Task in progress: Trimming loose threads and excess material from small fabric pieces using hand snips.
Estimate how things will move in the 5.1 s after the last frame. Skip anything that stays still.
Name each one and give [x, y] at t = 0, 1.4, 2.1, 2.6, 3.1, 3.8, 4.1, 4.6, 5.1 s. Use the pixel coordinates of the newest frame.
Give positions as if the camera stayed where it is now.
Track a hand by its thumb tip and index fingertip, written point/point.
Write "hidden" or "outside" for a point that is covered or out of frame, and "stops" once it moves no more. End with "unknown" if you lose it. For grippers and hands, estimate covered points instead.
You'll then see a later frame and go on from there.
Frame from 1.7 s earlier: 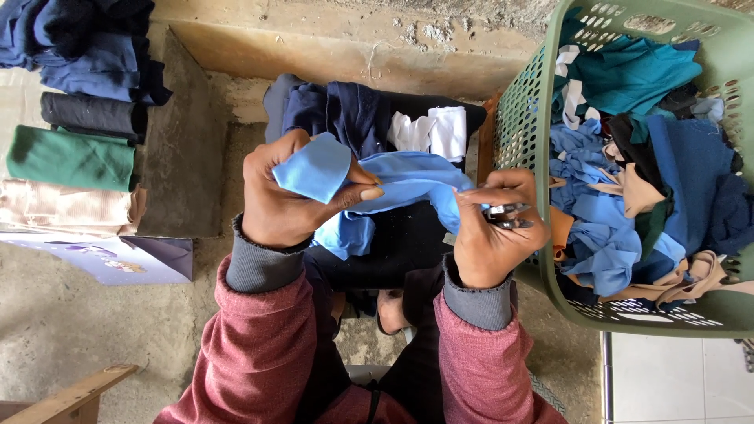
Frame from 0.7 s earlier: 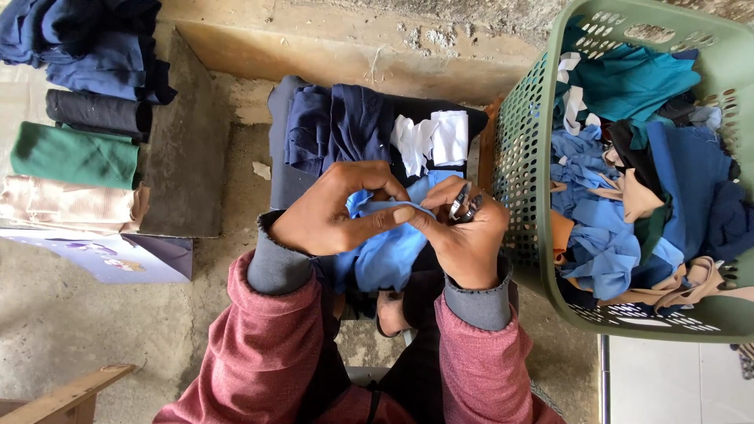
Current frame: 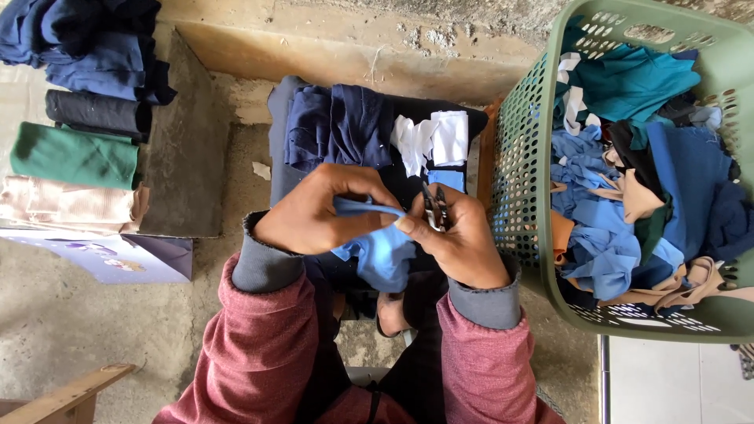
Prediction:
light blue fabric piece: [377, 238] [392, 218] [388, 204] [367, 190] [379, 206] [382, 200] [380, 205] [390, 211] [392, 202]
metal thread snips: [435, 206] [472, 205] [452, 206] [447, 205] [458, 199] [462, 200] [460, 200] [456, 196] [487, 195]
left hand: [396, 219]/[406, 213] [403, 190]/[415, 179] [392, 161]/[400, 157] [327, 119]/[337, 124] [385, 172]/[367, 160] [369, 165]/[334, 193] [379, 161]/[344, 199] [398, 185]/[384, 176] [411, 208]/[397, 193]
right hand: [395, 221]/[411, 223] [417, 188]/[431, 186] [401, 198]/[416, 203] [390, 212]/[405, 214] [403, 197]/[417, 200] [410, 191]/[431, 188] [408, 196]/[421, 191] [417, 186]/[423, 182] [444, 179]/[451, 196]

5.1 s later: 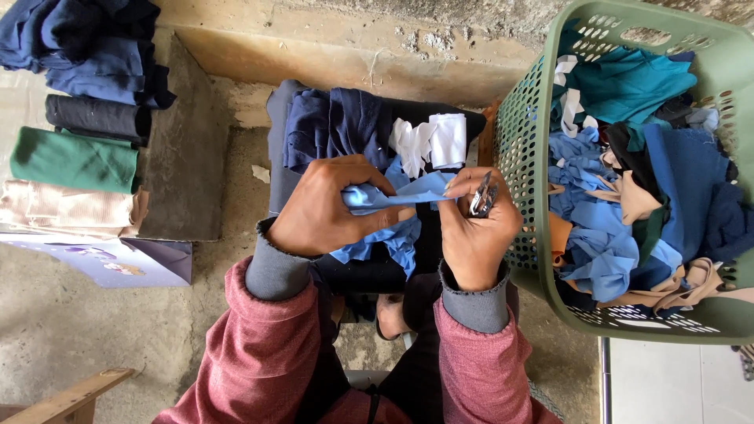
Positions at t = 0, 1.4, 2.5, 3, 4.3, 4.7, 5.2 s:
metal thread snips: [483, 197] [484, 194] [483, 199] [490, 202] [502, 204] [463, 201] [449, 204]
left hand: [407, 210]/[393, 196] [393, 189]/[399, 182] [403, 200]/[419, 191] [407, 207]/[419, 193] [391, 178]/[390, 169] [392, 172]/[393, 163] [401, 187]/[401, 187]
right hand: [441, 181]/[447, 198] [417, 207]/[440, 186] [418, 206]/[441, 187] [415, 201]/[444, 193] [437, 194]/[461, 186] [407, 194]/[417, 195] [398, 194]/[404, 198]

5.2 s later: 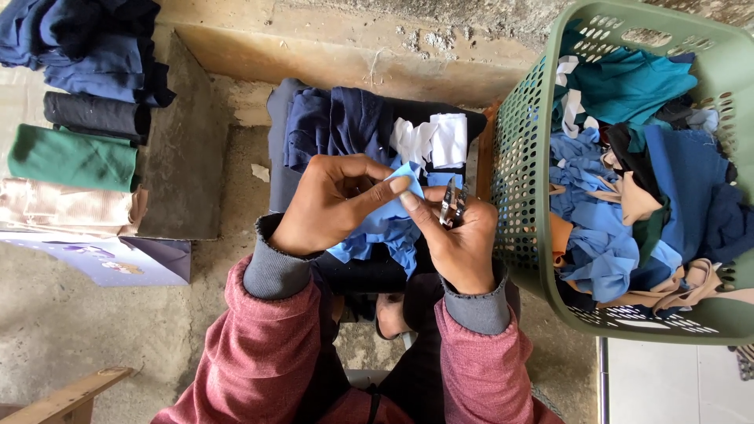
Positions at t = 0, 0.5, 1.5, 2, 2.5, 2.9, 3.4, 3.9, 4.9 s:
light blue fabric piece: [384, 213] [403, 214] [406, 219] [417, 224] [427, 205] [435, 199] [413, 186] [353, 170] [411, 236]
metal thread snips: [452, 204] [444, 196] [510, 191] [511, 188] [506, 192] [494, 214] [484, 210] [498, 212] [490, 207]
left hand: [405, 186]/[405, 187] [445, 153]/[442, 148] [464, 182]/[459, 150] [478, 184]/[478, 191] [480, 121]/[475, 127] [504, 120]/[498, 122] [473, 72]/[460, 61] outside/[237, 32] [426, 226]/[435, 189]
right hand: [401, 194]/[407, 197] [408, 190]/[409, 209] [474, 189]/[467, 190] [464, 193]/[465, 173] [447, 187]/[461, 184] [473, 182]/[470, 186] [440, 209]/[445, 204] [456, 217]/[455, 213] [449, 193]/[447, 201]

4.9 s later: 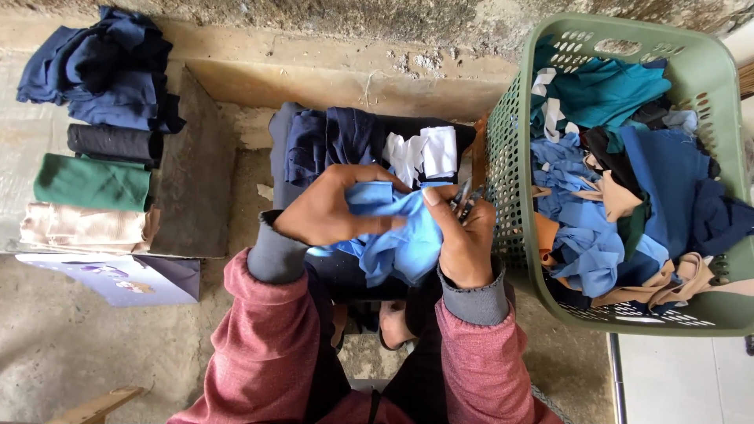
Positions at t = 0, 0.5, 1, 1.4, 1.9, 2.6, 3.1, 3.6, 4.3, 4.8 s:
light blue fabric piece: [391, 232] [383, 229] [371, 226] [367, 228] [365, 224] [367, 223] [368, 221] [365, 221] [376, 223] [362, 213]
metal thread snips: [463, 203] [451, 204] [420, 197] [412, 200] [421, 207] [421, 204] [431, 205] [429, 207] [456, 205] [428, 222]
left hand: [402, 220]/[409, 187] [398, 179]/[403, 185] [398, 182]/[402, 188] [392, 185]/[397, 184] [390, 181]/[391, 185] [393, 180]/[391, 187] [394, 179]/[391, 188] [390, 178]/[384, 191] [384, 176]/[370, 202] [353, 150]/[347, 183]
right hand: [425, 192]/[424, 200] [412, 196]/[411, 205] [428, 202]/[412, 206] [415, 211]/[410, 199] [408, 202]/[406, 187] [410, 198]/[408, 187] [421, 199]/[415, 189] [397, 210]/[398, 200] [431, 198]/[425, 218] [390, 231]/[403, 237]

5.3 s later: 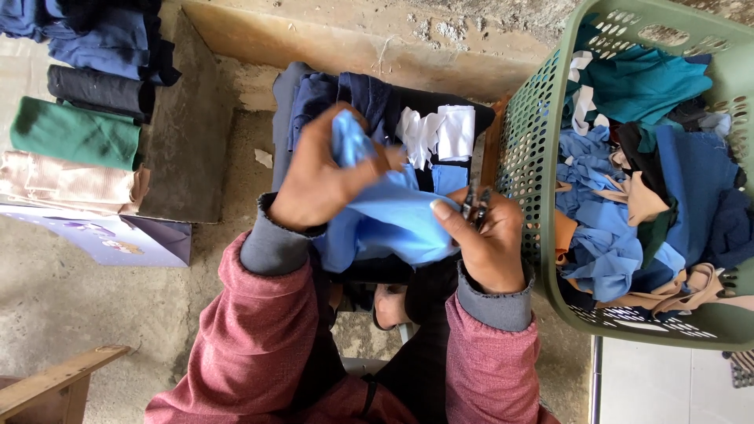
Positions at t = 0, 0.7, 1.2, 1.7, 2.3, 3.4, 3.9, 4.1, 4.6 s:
metal thread snips: [475, 207] [494, 207] [455, 203] [446, 191] [441, 190] stops
left hand: [405, 168]/[379, 158] [413, 183]/[378, 161] [412, 165]/[366, 154] [414, 160]/[360, 152] [420, 166]/[366, 156] stops
right hand: [430, 207]/[436, 218] [458, 204]/[455, 202] [469, 196]/[434, 190] [443, 196]/[441, 173] [440, 192]/[436, 175] stops

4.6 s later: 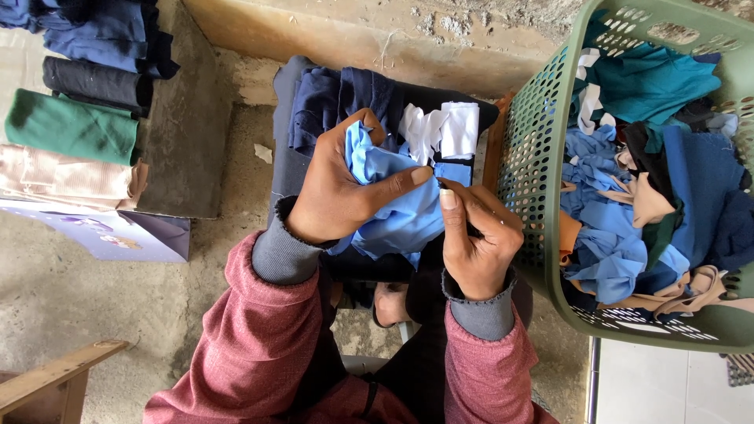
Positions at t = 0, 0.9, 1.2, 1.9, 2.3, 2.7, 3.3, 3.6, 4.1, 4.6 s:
light blue fabric piece: [395, 205] [396, 211] [392, 208] [379, 222] [380, 215] [393, 217] [399, 211] [398, 216] [399, 208] [402, 203]
metal thread snips: [447, 190] [483, 201] [492, 199] [435, 212] [459, 215] [482, 208] [492, 217] [496, 217] [476, 210] [461, 199]
left hand: [427, 169]/[370, 160] [429, 174]/[378, 162] [431, 209]/[393, 173] [426, 241]/[378, 203] [422, 192]/[379, 174] [439, 217]/[437, 205] [434, 195]/[437, 188] [434, 195]/[441, 191] [430, 182]/[434, 176] [428, 177]/[435, 175]
right hand: [447, 194]/[440, 179] [465, 189]/[454, 188] [471, 193]/[451, 187] [407, 236]/[416, 224] [423, 227]/[423, 224] [441, 207]/[442, 203] [445, 199]/[453, 198] [441, 199]/[455, 199] [505, 196]/[456, 169] [468, 200]/[457, 185]

